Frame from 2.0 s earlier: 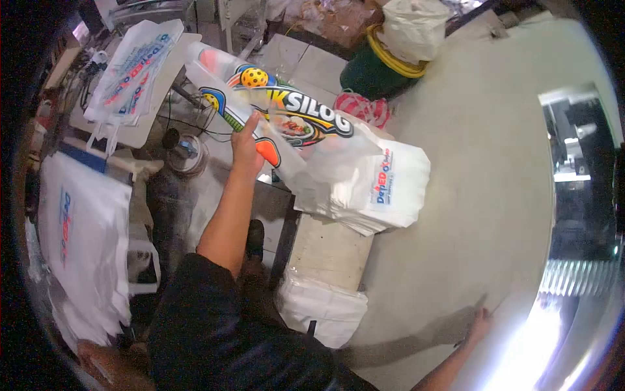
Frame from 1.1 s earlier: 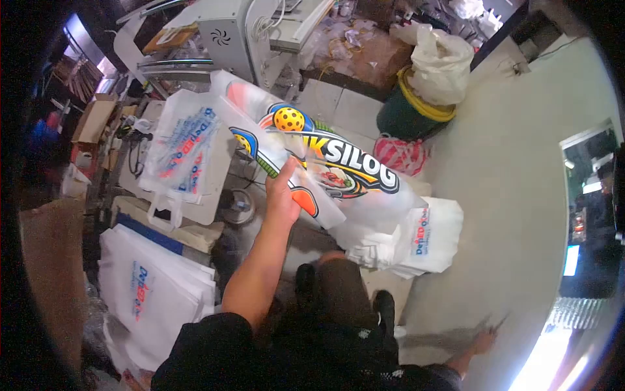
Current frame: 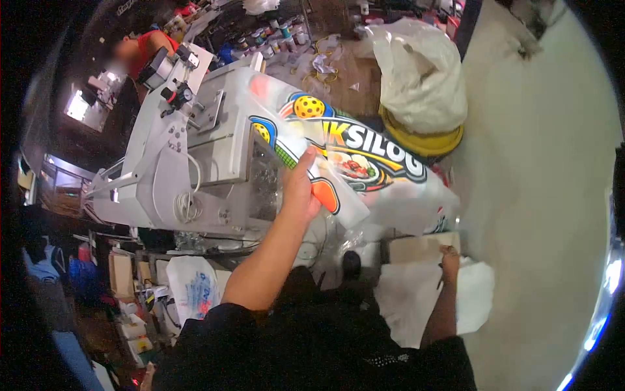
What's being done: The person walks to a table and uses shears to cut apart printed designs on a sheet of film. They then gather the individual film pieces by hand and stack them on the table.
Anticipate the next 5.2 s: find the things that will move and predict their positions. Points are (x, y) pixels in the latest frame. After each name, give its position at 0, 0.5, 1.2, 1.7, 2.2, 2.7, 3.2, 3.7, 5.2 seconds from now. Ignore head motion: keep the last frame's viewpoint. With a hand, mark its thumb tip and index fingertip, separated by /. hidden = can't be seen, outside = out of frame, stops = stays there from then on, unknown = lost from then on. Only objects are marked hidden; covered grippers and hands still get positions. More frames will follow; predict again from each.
loose film sheet with colorful Dinksilog logos: (337, 161) (300, 67) outside outside outside outside outside outside (515, 11)
large metal shears: (449, 246) (387, 128) (354, 11) outside outside outside outside (496, 9) (546, 25)
left hand: (310, 151)/(314, 143) (275, 51)/(282, 51) outside outside outside outside outside outside (516, 4)/(515, 5)
right hand: (444, 247)/(444, 248) (387, 150)/(389, 157) (351, 47)/(352, 53) (356, 19)/(356, 24) (355, 9)/(353, 14) outside/(396, 2) (447, 6)/(445, 7) (496, 26)/(494, 26) (545, 33)/(546, 34)

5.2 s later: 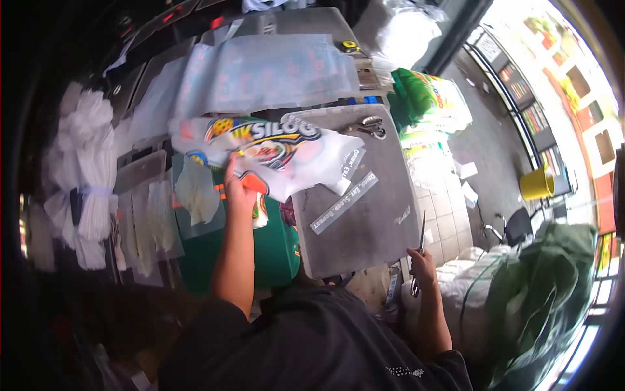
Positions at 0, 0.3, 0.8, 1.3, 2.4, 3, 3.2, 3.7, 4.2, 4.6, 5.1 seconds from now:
loose film sheet with colorful Dinksilog logos: (266, 153) (281, 80) (286, 71) (280, 82) stops
large metal shears: (420, 252) (424, 236) (425, 225) (373, 209) (324, 229) (339, 218) (338, 225) stops
roll of Dinksilog printed film: hidden hidden hidden hidden (121, 234) (121, 234) (121, 234) (121, 236) (128, 233) (133, 226) (130, 230)
left hand: (230, 153)/(239, 144) (250, 73)/(257, 69) (238, 87)/(246, 90) (263, 329)/(267, 330) (181, 301)/(183, 302) (178, 265)/(174, 251) (171, 251)/(171, 234) (156, 249)/(155, 234) (143, 258)/(139, 244) (149, 259)/(142, 243) (172, 256)/(166, 245)
right hand: (408, 248)/(408, 253) (414, 229)/(414, 233) (412, 218)/(412, 221) (363, 220)/(362, 219) (314, 242)/(314, 231) (329, 228)/(334, 215) (328, 246)/(334, 238) (160, 239)/(178, 231) (181, 224)/(180, 210) (286, 223)/(294, 211) (345, 246)/(350, 235)

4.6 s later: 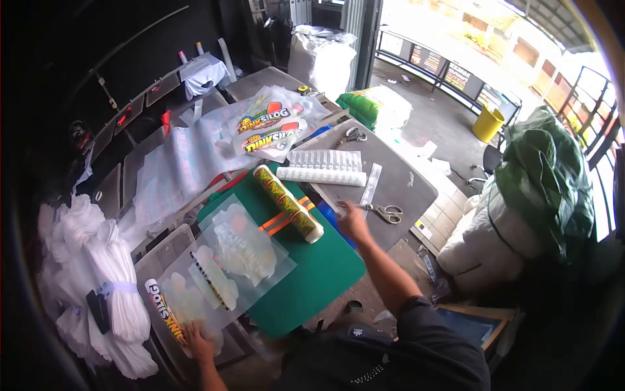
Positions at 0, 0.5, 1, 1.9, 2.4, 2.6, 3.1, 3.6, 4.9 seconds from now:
large metal shears: (377, 209) (374, 208) (375, 248) (266, 319) (253, 309) (249, 305) (249, 290) (242, 292) (224, 280)
left hand: (207, 335)/(193, 320) (235, 316)/(224, 306) (239, 315)/(243, 318) (234, 294)/(237, 297) (238, 299)/(241, 302) (237, 300)/(240, 305) (238, 302)/(242, 307) (234, 303)/(238, 306) (221, 311)/(224, 311)
right hand: (340, 213)/(341, 201) (388, 215)/(386, 206) (376, 253)/(373, 254) (270, 328)/(278, 335) (251, 318)/(258, 324) (246, 313)/(253, 319) (249, 298)/(259, 302) (235, 296)/(246, 304) (220, 280)/(215, 287)

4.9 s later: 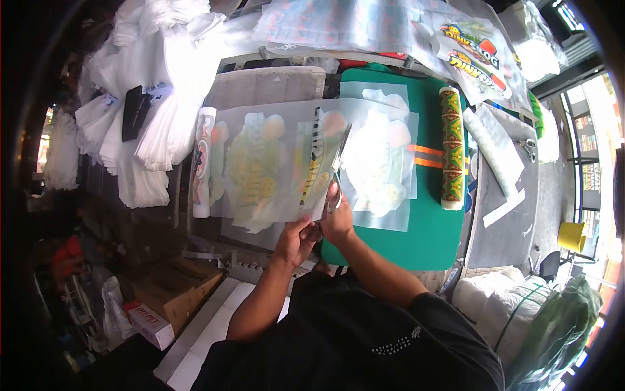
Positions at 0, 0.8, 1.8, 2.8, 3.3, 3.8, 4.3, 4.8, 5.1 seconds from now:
large metal shears: (335, 176) (360, 136) (272, 260) (288, 158) (392, 176) (332, 197) (255, 296) (355, 322) (402, 302)
film offcut with black and yellow stripe: hidden (310, 170) (305, 175) (311, 171) (312, 184) (258, 262) (236, 335) (252, 282) (290, 262)
left hand: (308, 213)/(310, 215) (303, 221)/(306, 232) (276, 213)/(279, 219) (266, 229)/(268, 235) (309, 234)/(312, 221) (239, 283)/(235, 277) (241, 342)/(243, 339) (255, 288)/(252, 286) (255, 261)/(252, 254)
right hand: (337, 180)/(319, 178) (355, 141)/(356, 151) (266, 268)/(269, 277) (282, 154)/(286, 169) (388, 184)/(382, 190) (336, 200)/(337, 210) (257, 302)/(266, 303) (350, 328)/(350, 326) (395, 308)/(389, 308)

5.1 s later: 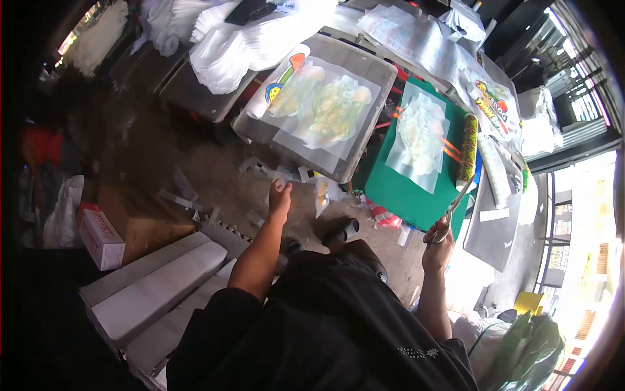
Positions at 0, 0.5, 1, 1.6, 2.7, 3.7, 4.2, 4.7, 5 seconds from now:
large metal shears: (450, 212) (432, 143) (369, 182) (330, 158) (343, 126) (336, 100) (357, 82) (398, 136) (439, 148)
cut film piece with one logo: hidden hidden hidden (362, 123) (364, 126) (363, 131) (368, 127) (356, 126) (419, 103)
left hand: (288, 182)/(282, 179) (286, 117)/(286, 125) (313, 117)/(314, 121) (326, 125)/(324, 130) (327, 124)/(330, 123) (321, 128)/(328, 126) (322, 130)/(328, 130) (376, 106)/(376, 100) (443, 99)/(448, 88)
right hand: (445, 216)/(436, 223) (425, 154)/(422, 160) (376, 191)/(370, 207) (331, 165)/(321, 177) (342, 128)/(337, 141) (340, 100)/(327, 110) (356, 76)/(346, 89) (392, 131)/(386, 139) (442, 136)/(433, 130)

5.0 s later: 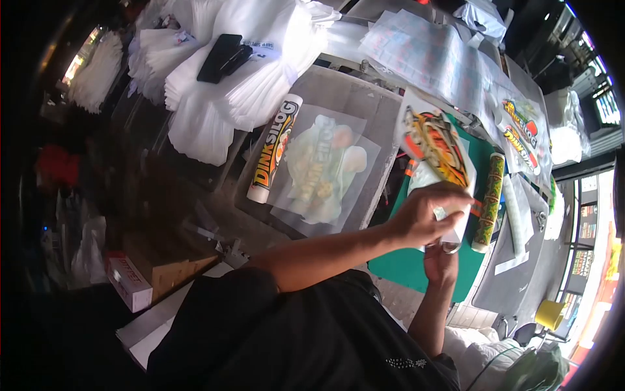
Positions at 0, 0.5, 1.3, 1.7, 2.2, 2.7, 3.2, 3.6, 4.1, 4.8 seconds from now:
large metal shears: (447, 244) (463, 245) (347, 205) (393, 211) (345, 259) (304, 252) (312, 216) (333, 153) (332, 173) (343, 240)
cut film piece with one logo: (436, 156) (442, 199) stops
left hand: (455, 214)/(465, 198) (329, 225)/(332, 193) (326, 228)/(326, 216) (263, 210)/(255, 189) (296, 217)/(301, 205) (298, 216)/(299, 211) (299, 215)/(299, 213) (291, 212)/(290, 211) (299, 217)/(292, 199) (284, 202)/(293, 189)
right hand: (453, 231)/(444, 218) (450, 245)/(453, 246) (335, 209)/(342, 212) (376, 216)/(380, 215) (340, 270)/(338, 272) (301, 264)/(293, 271) (306, 217)/(303, 228) (332, 150)/(325, 164) (318, 179)/(323, 182) (337, 256)/(340, 263)

